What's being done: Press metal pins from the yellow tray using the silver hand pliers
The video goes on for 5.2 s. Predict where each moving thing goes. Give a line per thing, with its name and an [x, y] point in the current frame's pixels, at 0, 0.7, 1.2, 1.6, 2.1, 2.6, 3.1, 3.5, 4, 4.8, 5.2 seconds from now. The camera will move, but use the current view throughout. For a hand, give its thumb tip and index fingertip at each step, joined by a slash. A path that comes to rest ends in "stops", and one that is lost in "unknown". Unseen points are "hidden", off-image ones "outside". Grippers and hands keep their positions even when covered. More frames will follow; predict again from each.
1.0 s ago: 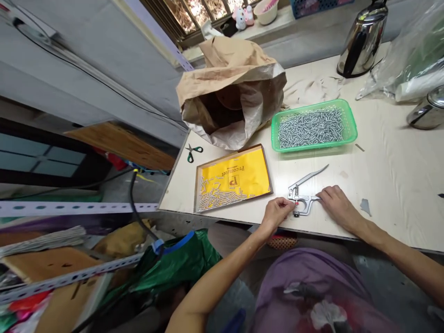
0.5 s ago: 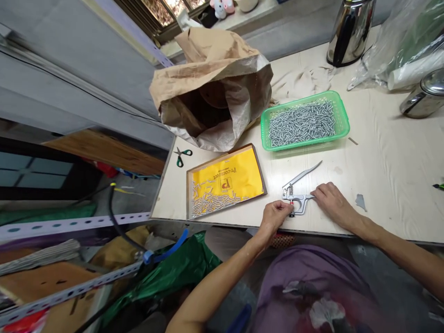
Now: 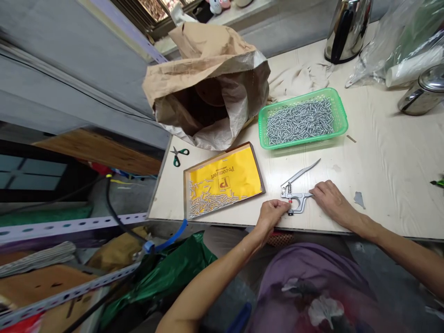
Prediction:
silver hand pliers: [297, 191] [296, 192] [297, 193] [296, 191] [302, 187] [311, 194] [308, 186] [295, 195] [299, 188] [305, 186] [304, 186]
left hand: [294, 202]/[288, 207] [296, 206]/[289, 211] [298, 205]/[291, 211] [298, 205]/[290, 212] [303, 202]/[300, 189] [311, 198]/[312, 193] [314, 200]/[307, 180] [254, 206]/[258, 204] [275, 204]/[279, 202] [256, 142]/[258, 125] [260, 187]/[257, 188]
right hand: [314, 193]/[311, 197] [317, 195]/[311, 198] [314, 197]/[299, 170] [314, 194]/[308, 178] [317, 195]/[310, 175] [320, 192]/[321, 194] [322, 193]/[312, 184] [315, 197]/[308, 198] [315, 192]/[311, 192] [318, 196]/[313, 191] [322, 192]/[315, 190]

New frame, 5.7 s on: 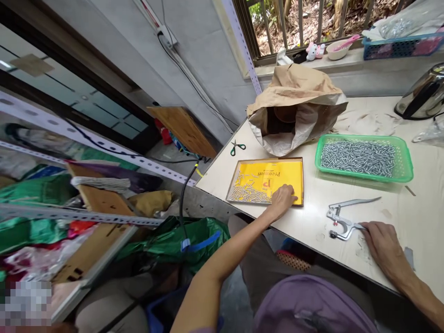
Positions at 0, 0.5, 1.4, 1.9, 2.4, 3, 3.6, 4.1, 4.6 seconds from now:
silver hand pliers: [345, 217] [345, 216] [344, 217] [345, 218] [345, 218] [344, 217] [343, 216] [344, 215] [335, 224]
left hand: [293, 196]/[291, 194] [301, 196]/[302, 192] [299, 202]/[302, 197] [301, 205]/[303, 204] [302, 204]/[304, 204] [290, 195]/[293, 196] [287, 193]/[287, 194] [288, 191]/[291, 193] [324, 234]/[321, 235]
right hand: [362, 231]/[355, 225] [362, 230]/[356, 225] [360, 230]/[357, 225] [361, 229]/[355, 222] [360, 230]/[356, 224] [360, 231]/[356, 224] [361, 229]/[356, 224] [361, 224]/[357, 230] [355, 234]/[346, 236]

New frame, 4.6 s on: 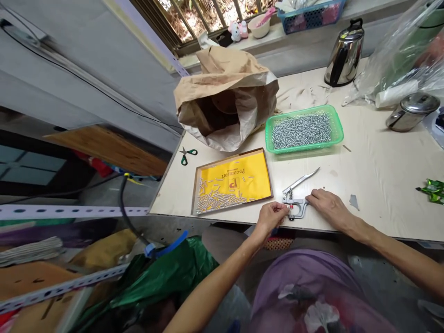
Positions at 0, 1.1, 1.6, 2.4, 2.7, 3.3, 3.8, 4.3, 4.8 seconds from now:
silver hand pliers: [298, 196] [298, 197] [297, 196] [298, 196] [298, 197] [308, 198] [312, 200] [306, 198] [300, 202]
left hand: [290, 209]/[287, 211] [291, 211]/[289, 216] [292, 212]/[290, 217] [291, 212]/[291, 218] [292, 213]/[291, 218] [303, 203]/[304, 190] [308, 200]/[309, 194] [300, 200]/[299, 190] [291, 213]/[287, 216]
right hand: [314, 199]/[308, 203] [315, 201]/[309, 205] [314, 200]/[310, 205] [316, 206]/[301, 177] [316, 204]/[306, 181] [315, 203]/[315, 188] [322, 202]/[320, 198] [321, 208]/[312, 193] [314, 204]/[308, 205]

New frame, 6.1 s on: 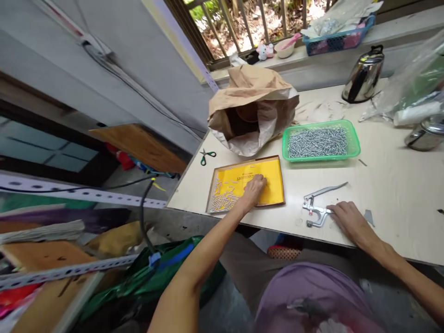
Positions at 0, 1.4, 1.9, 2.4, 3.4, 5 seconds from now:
silver hand pliers: [319, 204] [316, 207] [316, 208] [316, 209] [316, 209] [331, 203]
left hand: [263, 183]/[264, 186] [308, 221]/[306, 224] [310, 222]/[308, 226] [311, 223]/[309, 227] [309, 222]/[309, 225] [330, 209]/[331, 196]
right hand: [332, 214]/[326, 210] [332, 214]/[324, 214] [332, 215]/[323, 214] [333, 214]/[324, 213] [330, 217]/[326, 194] [334, 210]/[325, 193]

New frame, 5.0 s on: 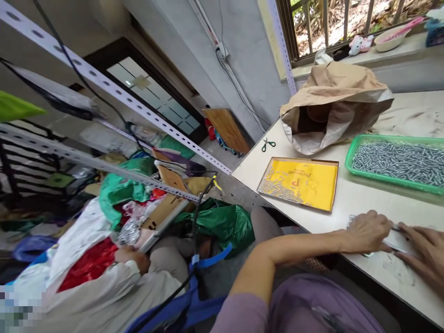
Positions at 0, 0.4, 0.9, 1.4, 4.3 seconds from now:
silver hand pliers: [393, 238] [369, 229] [369, 231] [368, 230] [365, 226]
left hand: [388, 243]/[395, 230] [348, 232]/[342, 235] [349, 238]/[346, 240] [342, 159]/[343, 159] [347, 226]/[349, 227]
right hand: [396, 247]/[388, 223] [383, 247]/[375, 233] [386, 242]/[375, 241] [380, 242]/[372, 238] [378, 242]/[371, 238]

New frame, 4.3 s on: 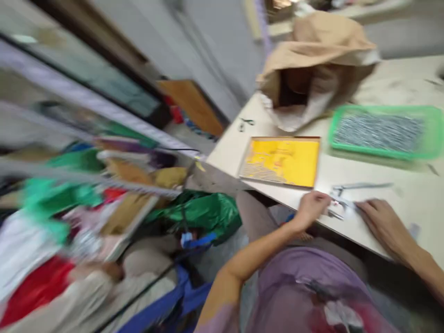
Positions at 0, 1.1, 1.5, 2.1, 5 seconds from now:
left hand: [332, 201]/[334, 202] [334, 212]/[332, 213] [334, 212]/[333, 214] [336, 218]/[333, 221] unknown
right hand: [359, 212]/[352, 209] [364, 212]/[353, 210] [367, 192]/[352, 186] [358, 210]/[358, 181] unknown

